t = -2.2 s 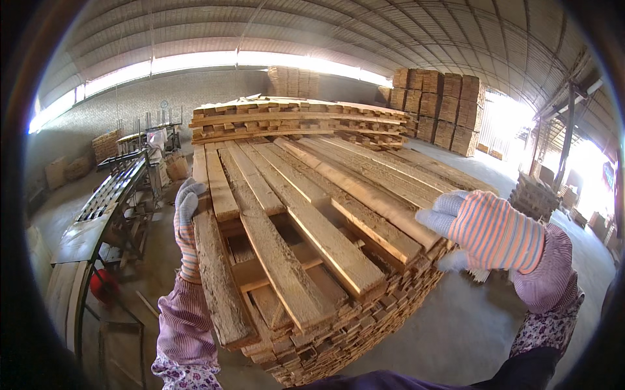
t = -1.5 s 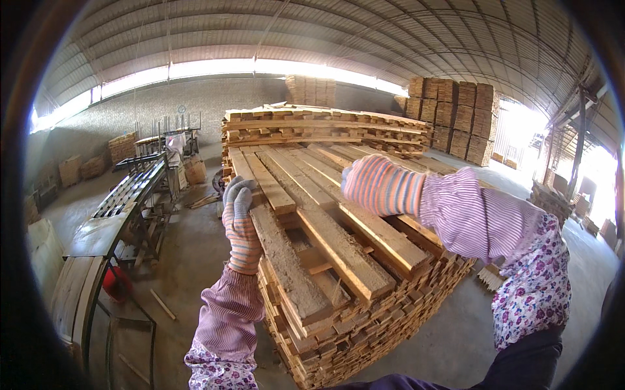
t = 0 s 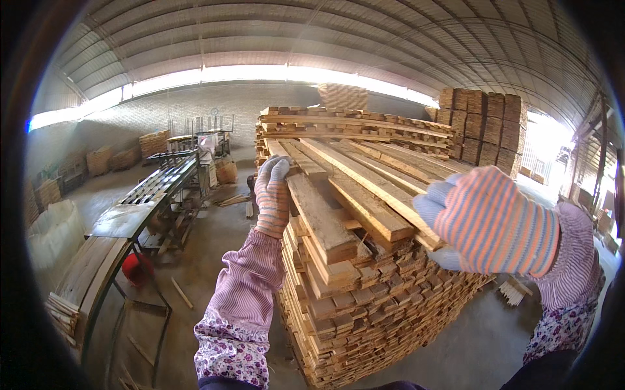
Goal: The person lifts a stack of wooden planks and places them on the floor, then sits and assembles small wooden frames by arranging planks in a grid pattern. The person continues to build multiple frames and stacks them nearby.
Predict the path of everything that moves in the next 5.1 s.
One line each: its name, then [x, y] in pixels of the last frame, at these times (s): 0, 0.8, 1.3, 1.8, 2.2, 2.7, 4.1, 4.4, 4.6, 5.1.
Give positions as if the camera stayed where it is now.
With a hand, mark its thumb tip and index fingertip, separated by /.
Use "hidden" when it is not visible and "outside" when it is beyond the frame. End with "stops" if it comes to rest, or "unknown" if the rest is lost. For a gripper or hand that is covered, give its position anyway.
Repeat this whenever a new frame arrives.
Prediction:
layered stack of wooden planks: [371, 185] [371, 185] [371, 185] [371, 185] [371, 185] [371, 185] [406, 222] [414, 218] [407, 232] [407, 241]
reddish plank with dark end: hidden hidden hidden hidden hidden [309, 185] [359, 227] [381, 229] [371, 244] [369, 277]
left hand: [281, 163]/[284, 156] [288, 165]/[288, 162] [285, 165]/[285, 161] [282, 167]/[285, 159] [246, 187]/[246, 183] [276, 179]/[271, 167] [263, 184]/[281, 192] [262, 183]/[275, 186] [250, 198]/[268, 201] [249, 197]/[267, 200]
right hand: [436, 240]/[431, 207] [327, 172]/[327, 168] [379, 225]/[374, 163] [397, 210]/[423, 170] [491, 291]/[503, 258] [300, 272]/[329, 274] [421, 326]/[432, 311] unknown

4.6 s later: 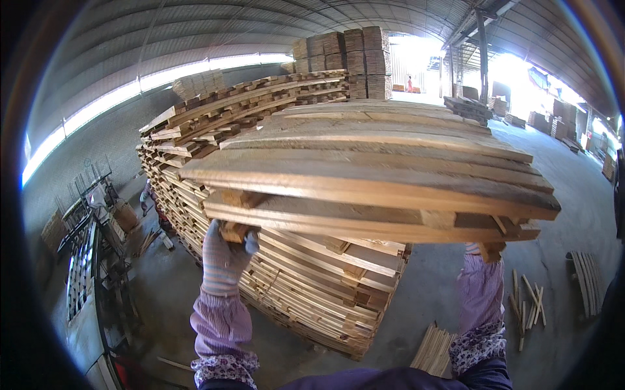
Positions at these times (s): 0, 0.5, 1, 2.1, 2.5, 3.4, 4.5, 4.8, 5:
layered stack of wooden planks: [376, 166] [372, 175] [377, 169] [406, 174] [359, 114] [407, 114] [520, 324] outside outside
reddish plank with dark end: [371, 187] [372, 220] [378, 211] hidden hidden hidden [428, 345] outside outside
sawdust-covered bark plank: hidden hidden hidden hidden hidden hidden [525, 310] outside outside
smooth yellowish wooden plank: hidden [374, 192] [384, 184] hidden hidden hidden [479, 323] outside outside
wide rough tapered plank: hidden [390, 156] [394, 150] hidden hidden hidden [553, 284] outside outside
left hand: [217, 213]/[239, 204] [212, 214]/[233, 205] [242, 226]/[236, 207] [212, 223]/[213, 211] [164, 172]/[171, 158] [176, 174]/[187, 156] [402, 260]/[408, 242] [439, 309]/[449, 294] [417, 341]/[423, 337]

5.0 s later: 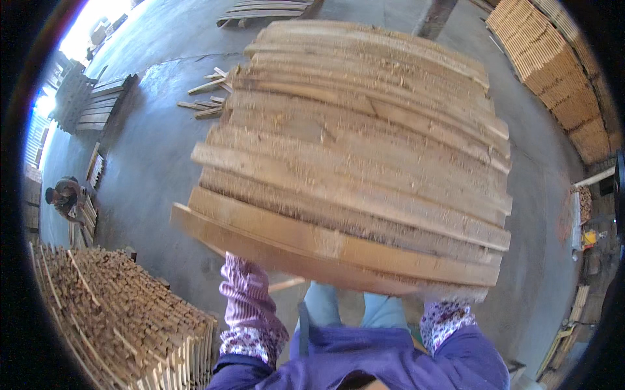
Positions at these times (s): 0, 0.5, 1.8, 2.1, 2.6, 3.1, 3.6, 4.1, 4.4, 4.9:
layered stack of wooden planks: [356, 156] [375, 184] [358, 168] stops
pale smooth wooden plank: [285, 285] [285, 285] [285, 285] [285, 285] [250, 387] [222, 382] [182, 283] stops
rough brown wooden plank: hidden hidden hidden hidden [346, 75] [211, 218] [202, 278] [228, 294] [224, 307] [249, 305]
reddish plank with dark end: [322, 268] [345, 292] [345, 254] stops
sawdust-covered bark plank: [347, 220] [363, 245] [364, 223] stops
smooth yellowish wooden plank: [337, 245] [354, 267] [354, 236] stops
wide rough tapered plank: [352, 193] [367, 216] [370, 205] stops
left hand: [247, 210]/[243, 200] [263, 232]/[273, 224] [260, 205]/[262, 210] [266, 331]/[265, 331] [267, 369]/[262, 376] [226, 371]/[227, 366] [181, 271]/[166, 269] [200, 273]/[184, 267] [203, 267]/[185, 266] [253, 299]/[253, 283]

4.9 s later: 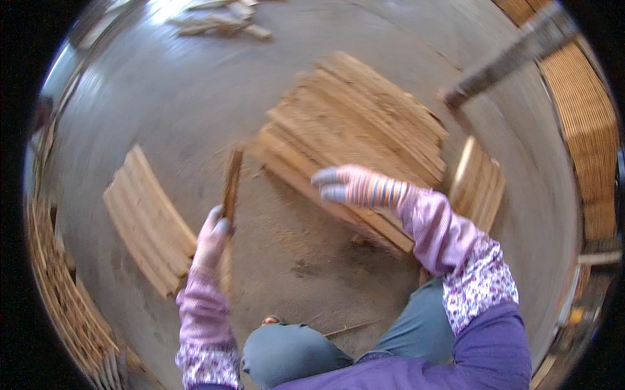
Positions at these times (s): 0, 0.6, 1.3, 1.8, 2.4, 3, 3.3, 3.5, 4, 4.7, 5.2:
rough brown wooden plank: [228, 219] [246, 287] [257, 302] [243, 315] [270, 331] [274, 340] stops
thin bark-edged wooden plank: hidden [398, 91] [405, 93] [438, 113] [312, 263] [309, 271] [275, 301] [264, 334] [269, 335] [273, 342] [273, 342]
left hand: [228, 223]/[233, 211] [255, 305]/[237, 290] [284, 296]/[269, 283] [263, 331]/[243, 319] [289, 317]/[282, 308] [299, 258]/[270, 265] [280, 293]/[255, 305] [263, 324]/[252, 342] [270, 326]/[254, 341] [350, 235]/[334, 226] [347, 231]/[329, 224]
right hand: [326, 195]/[318, 180] [442, 137]/[444, 131] [434, 126]/[437, 120] [466, 167]/[456, 166] [379, 270]/[360, 259] [370, 278]/[354, 281] [375, 280]/[363, 268] [384, 249]/[381, 225] [391, 256]/[377, 232] [397, 233]/[380, 236] [390, 258]/[374, 245]

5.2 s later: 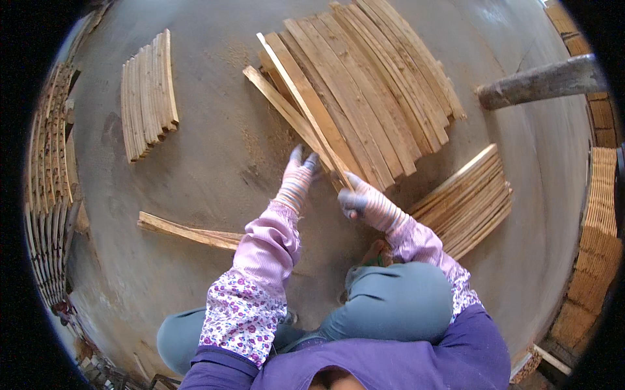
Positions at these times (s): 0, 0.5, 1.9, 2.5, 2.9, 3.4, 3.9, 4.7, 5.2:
rough brown wooden plank: [200, 235] [200, 235] [200, 235] [200, 235] [200, 235] [200, 239] [206, 247] stops
thin bark-edged wooden plank: [197, 235] [197, 235] [197, 235] [197, 235] [197, 235] [199, 241] [207, 250] stops
reddish plank with dark end: [308, 115] [295, 115] [259, 133] [309, 133] [322, 122] [315, 122] [232, 185] [187, 244] [194, 230]
sawdust-covered bark plank: [332, 105] [332, 105] [332, 105] [332, 105] [332, 105] [332, 105] [332, 105] [333, 102] [342, 86]
left hand: [315, 152]/[304, 143] [318, 146]/[307, 139] [260, 164]/[279, 164] [263, 177]/[269, 166] [193, 178]/[193, 157] [204, 248]/[205, 235] [235, 247]/[229, 222] [218, 245]/[210, 220] [321, 176]/[318, 158]
right hand: [339, 193]/[332, 176] [340, 222]/[331, 202] [350, 147]/[346, 127] [379, 88]/[399, 57] [405, 118]/[400, 116] [389, 162]/[385, 155] [331, 225]/[318, 209] [369, 187]/[373, 147] [366, 156]/[366, 149]

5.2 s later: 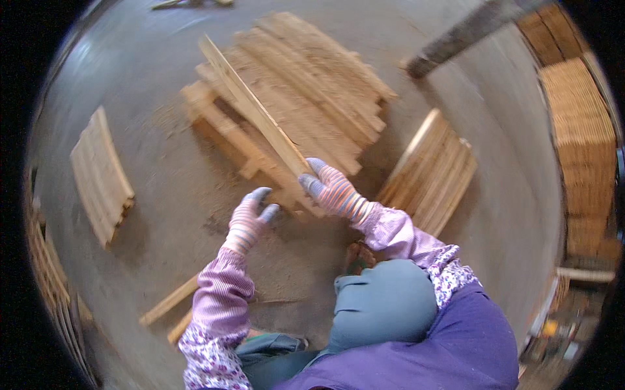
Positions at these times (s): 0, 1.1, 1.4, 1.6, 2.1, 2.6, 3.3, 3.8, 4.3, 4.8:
sawdust-covered bark plank: [264, 119] [401, 158] [398, 156] [413, 164] [433, 195] stops
smooth yellowish wooden plank: [249, 148] [249, 148] [249, 148] [249, 148] [254, 150] [243, 168] [222, 177] stops
wide rough tapered plank: [274, 131] [274, 131] [274, 131] [274, 131] [274, 131] [273, 122] [345, 120] [288, 164] [266, 180] [257, 190]
left hand: [276, 208]/[268, 192] [247, 198]/[244, 185] [264, 194]/[252, 179] [275, 187]/[252, 163] [284, 184]/[267, 162] [244, 180]/[255, 178] [265, 195]/[252, 191] [304, 166]/[280, 152] [279, 181]/[250, 173] [270, 193]/[243, 187]
right hand: [309, 177]/[309, 169] [383, 171]/[386, 164] [403, 158]/[408, 148] [405, 163]/[412, 151] [428, 180]/[437, 169] [332, 203]/[310, 180] [382, 201]/[372, 187] [332, 229]/[322, 228] [319, 235]/[309, 239] [314, 268]/[296, 249]

